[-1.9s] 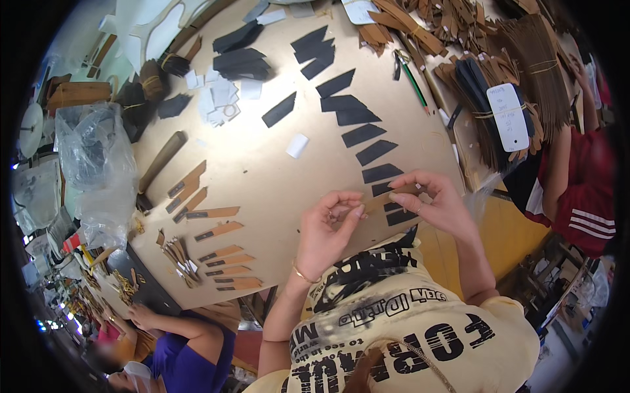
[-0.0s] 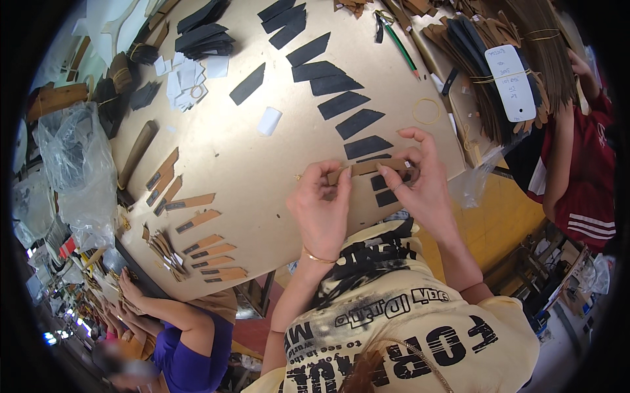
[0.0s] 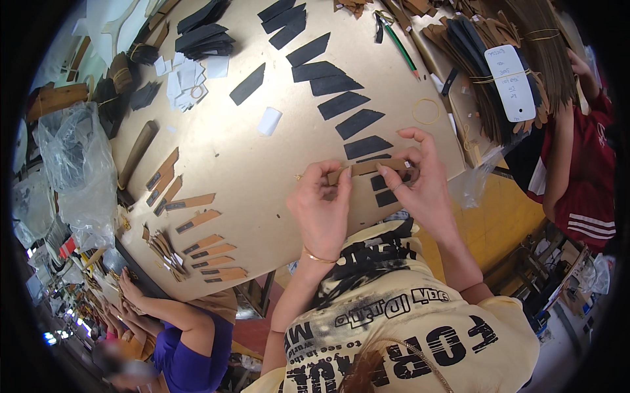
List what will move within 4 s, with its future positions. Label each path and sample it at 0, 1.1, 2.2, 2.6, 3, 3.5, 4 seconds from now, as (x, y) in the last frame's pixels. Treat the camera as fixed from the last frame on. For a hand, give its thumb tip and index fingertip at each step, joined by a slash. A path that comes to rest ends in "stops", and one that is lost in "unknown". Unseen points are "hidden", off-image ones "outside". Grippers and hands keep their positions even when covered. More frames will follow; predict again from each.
brown leather strip: (366, 168) (370, 165) (365, 166) (371, 164) (377, 162) stops
left hand: (345, 170)/(337, 166) (349, 181)/(358, 163) (347, 176)/(348, 154) (362, 184)/(353, 164) (363, 177)/(359, 171) (362, 174)/(356, 175) (269, 123)/(263, 110)
right hand: (386, 170)/(399, 135) (383, 169)/(400, 131) (388, 183)/(384, 160) (371, 172)/(376, 161) (382, 167)/(388, 168) (387, 159)/(394, 162) (385, 156)/(392, 158)

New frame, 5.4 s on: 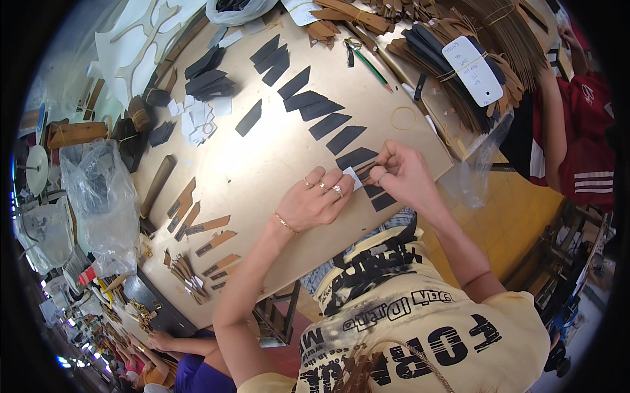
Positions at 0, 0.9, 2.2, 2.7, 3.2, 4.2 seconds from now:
brown leather strip: (366, 172) (351, 182) (181, 292) (172, 280) stops
small white patch: (351, 178) (348, 174) hidden (171, 302) hidden hidden
brown leather strip: (208, 225) (208, 225) (208, 225) (208, 225) (218, 214) (381, 192)
left hand: (338, 193)/(346, 181) (323, 205)/(333, 190) (187, 277)/(178, 274) (210, 218)/(206, 210) (212, 221)/(212, 213) (361, 208)/(360, 195)
right hand: (375, 170)/(380, 168) (370, 200)/(360, 181) (370, 158)/(365, 140) (386, 191)/(386, 173) (395, 221)/(399, 207) (395, 193)/(394, 182)

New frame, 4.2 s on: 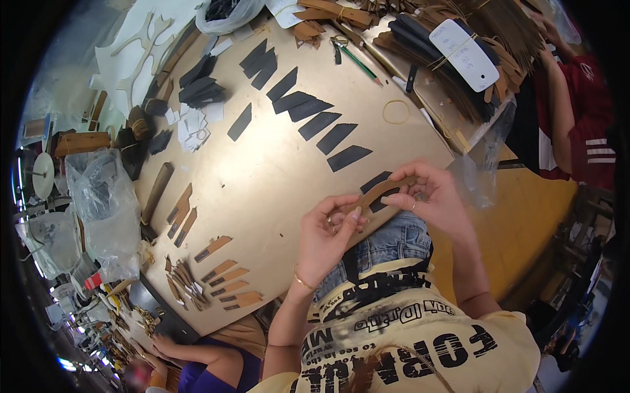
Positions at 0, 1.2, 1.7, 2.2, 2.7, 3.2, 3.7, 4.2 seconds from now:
brown leather strip: (376, 192) (369, 192) (371, 191) (374, 190) (381, 184) (381, 183) (377, 187) (318, 209)
black angled reinforcement piece: (374, 182) (374, 182) (374, 182) (374, 182) (374, 182) (374, 182) (374, 182) (320, 201)
black angled reinforcement piece: (382, 201) (382, 201) (382, 201) (382, 201) (382, 201) (382, 201) (382, 201) (395, 193)
left hand: (358, 210)/(357, 197) (354, 212)/(353, 204) (355, 215)/(359, 200) (355, 222)/(367, 197) (355, 222)/(366, 196) (355, 221)/(367, 195) (355, 221)/(365, 196) (304, 225)/(300, 209)
right hand: (393, 193)/(391, 181) (388, 190)/(389, 181) (389, 188)/(388, 181) (388, 190)/(389, 179) (406, 174)/(413, 149) (404, 171)/(419, 149) (410, 187)/(396, 178) (353, 226)/(337, 202)

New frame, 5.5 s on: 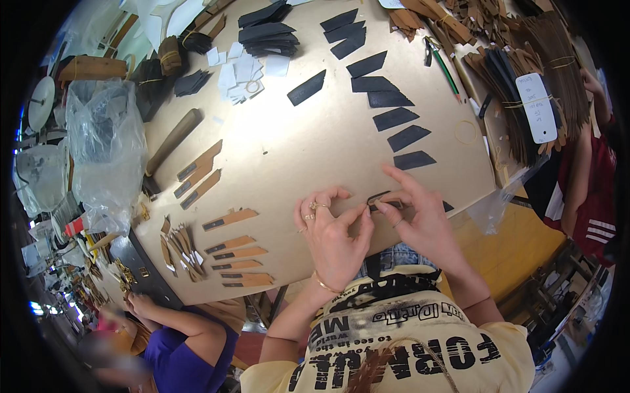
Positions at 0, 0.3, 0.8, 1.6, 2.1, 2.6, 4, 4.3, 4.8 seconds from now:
brown leather strip: (386, 203) (381, 202) (388, 199) (386, 199) (387, 198) (387, 199) (377, 197) (388, 194) (180, 245)
small white patch: hidden hidden hidden (230, 95) (367, 208) (368, 210) (370, 202) hidden hidden
left hand: (365, 213)/(363, 209) (358, 211)/(352, 203) (251, 86)/(237, 73) (231, 101)/(227, 97) (346, 216)/(363, 202) (339, 218)/(365, 200) (352, 224)/(361, 207) (370, 201)/(369, 193) (183, 251)/(178, 248)
right hand: (386, 207)/(386, 166) (389, 203)/(391, 178) (388, 198)/(390, 173) (388, 199)/(389, 176) (387, 201)/(389, 174) (386, 199)/(389, 174) (403, 196)/(400, 178) (401, 201)/(402, 183) (402, 176)/(402, 149)

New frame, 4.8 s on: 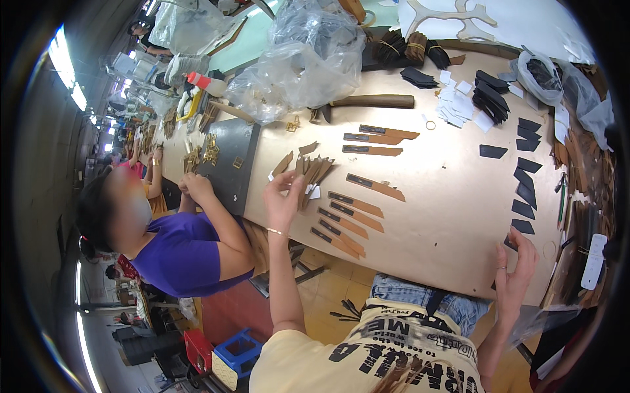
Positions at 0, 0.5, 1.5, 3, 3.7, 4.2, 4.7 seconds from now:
brown leather strip: (282, 165) (268, 160) (460, 240) (477, 232) (477, 231) stops
small white patch: (272, 177) hidden hidden (453, 240) (454, 237) (452, 241) (450, 233)
left hand: (298, 177)/(292, 173) (269, 164)/(263, 165) (374, 200)/(370, 183) (440, 253)/(454, 244) (445, 255)/(459, 243) (435, 252)/(445, 244) (437, 246)/(450, 238)
right hand: (502, 249)/(514, 231) (511, 252)/(523, 235) (482, 227)/(488, 212) (471, 245)/(479, 222) (467, 249)/(471, 226) (449, 270)/(448, 239) (460, 266)/(459, 231)

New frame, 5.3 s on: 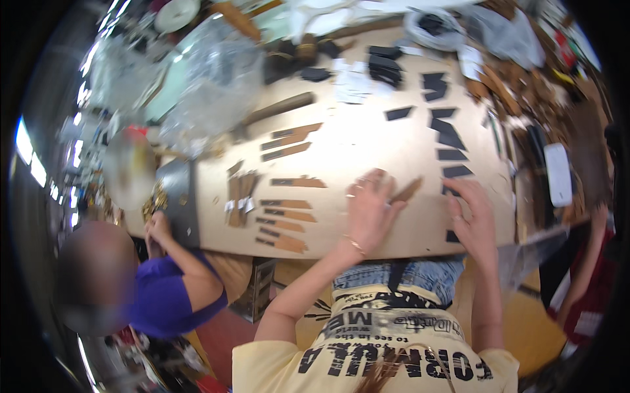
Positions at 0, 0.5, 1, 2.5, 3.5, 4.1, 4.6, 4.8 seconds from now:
brown leather strip: (404, 194) (344, 173) (249, 188) hidden hidden hidden hidden hidden
small white patch: (358, 201) (338, 199) hidden hidden hidden hidden hidden hidden
brown leather strip: (298, 183) (298, 183) (298, 183) (443, 238) (443, 168) (438, 139) (439, 127) (438, 128)
left hand: (399, 204)/(390, 186) (340, 189)/(334, 181) (251, 201)/(246, 193) (423, 238)/(438, 231) (425, 166)/(423, 161) (422, 130)/(419, 128) (421, 119)/(420, 119) (420, 121)/(418, 121)
right hand: (454, 200)/(449, 182) (464, 189)/(459, 175) (450, 190)/(447, 174) (463, 227)/(454, 216) (456, 164)/(469, 137) (455, 137)/(464, 114) (452, 123)/(464, 99) (451, 126)/(463, 101)

